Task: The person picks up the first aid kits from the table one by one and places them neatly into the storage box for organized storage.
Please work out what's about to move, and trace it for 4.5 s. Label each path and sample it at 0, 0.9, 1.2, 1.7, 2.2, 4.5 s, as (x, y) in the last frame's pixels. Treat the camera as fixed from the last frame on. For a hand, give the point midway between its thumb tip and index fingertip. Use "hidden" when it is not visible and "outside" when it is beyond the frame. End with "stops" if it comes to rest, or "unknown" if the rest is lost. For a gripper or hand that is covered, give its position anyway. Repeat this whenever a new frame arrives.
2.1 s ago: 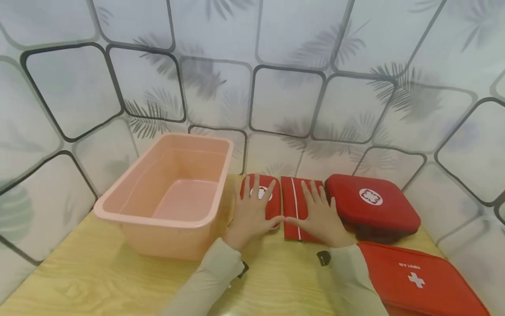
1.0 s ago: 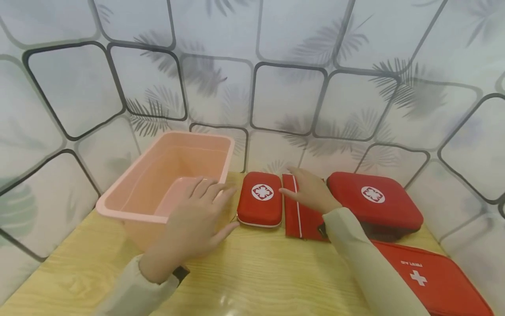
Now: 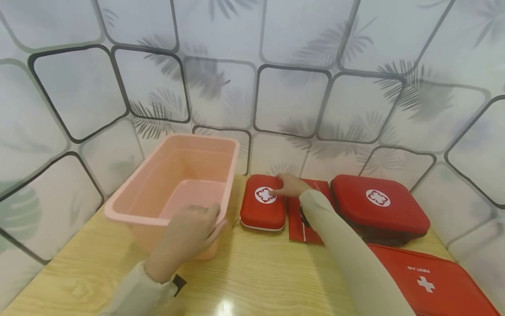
left hand: (219, 220) (210, 220) (193, 221) (194, 222) (145, 178) (194, 222)

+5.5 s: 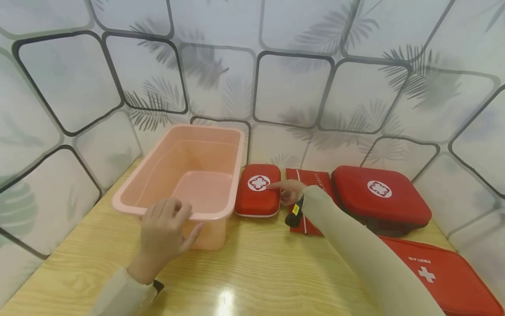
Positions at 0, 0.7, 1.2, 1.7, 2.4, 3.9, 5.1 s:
small red hard first aid case: (258, 190) (258, 190) (258, 190) (257, 188) (256, 186) (279, 143) (214, 132)
right hand: (273, 188) (271, 188) (271, 188) (271, 188) (269, 188) (294, 140) (230, 122)

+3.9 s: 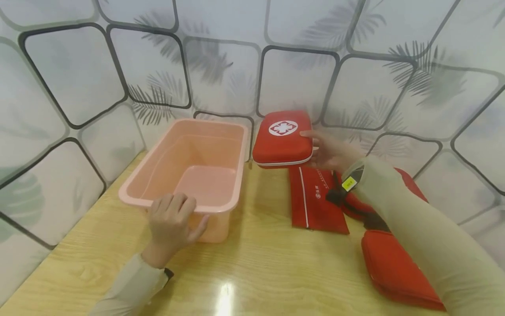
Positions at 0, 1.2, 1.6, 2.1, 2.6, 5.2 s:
small red hard first aid case: (282, 139) (219, 127) (200, 134) (195, 143) (186, 157) hidden
right hand: (298, 137) (235, 117) (214, 124) (206, 133) (192, 147) unknown

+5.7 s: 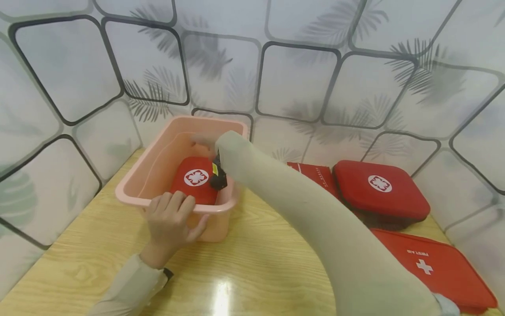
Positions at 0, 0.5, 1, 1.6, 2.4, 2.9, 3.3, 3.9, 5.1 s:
flat red zip pouch with white stripe: (315, 186) (315, 186) (315, 186) (315, 186) (315, 186) (316, 197) (315, 195) (313, 194) (305, 190)

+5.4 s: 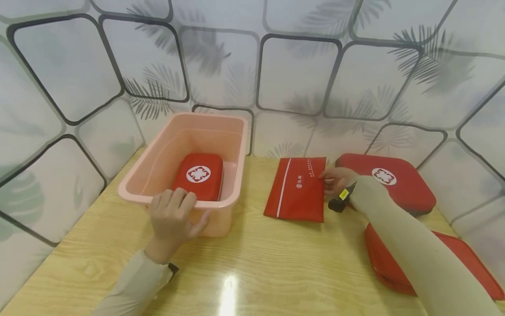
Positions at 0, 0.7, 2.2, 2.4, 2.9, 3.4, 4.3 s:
flat red zip pouch with white stripe: (297, 189) (294, 187) (282, 185) (278, 185) (276, 181) (277, 186) (280, 179)
right hand: (319, 178) (311, 176) (298, 174) (295, 175) (292, 170) (290, 175) (293, 168)

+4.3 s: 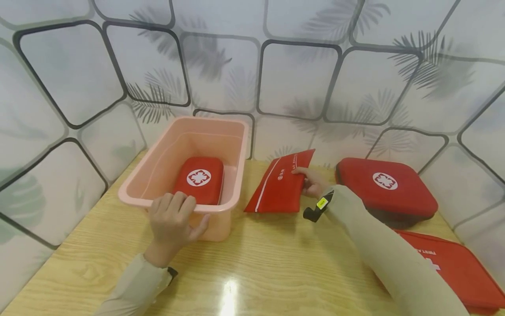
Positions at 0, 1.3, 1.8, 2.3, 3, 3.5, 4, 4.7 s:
flat red zip pouch with white stripe: (280, 183) hidden (288, 120) (256, 121) (209, 124) (188, 144) (190, 152) (191, 162)

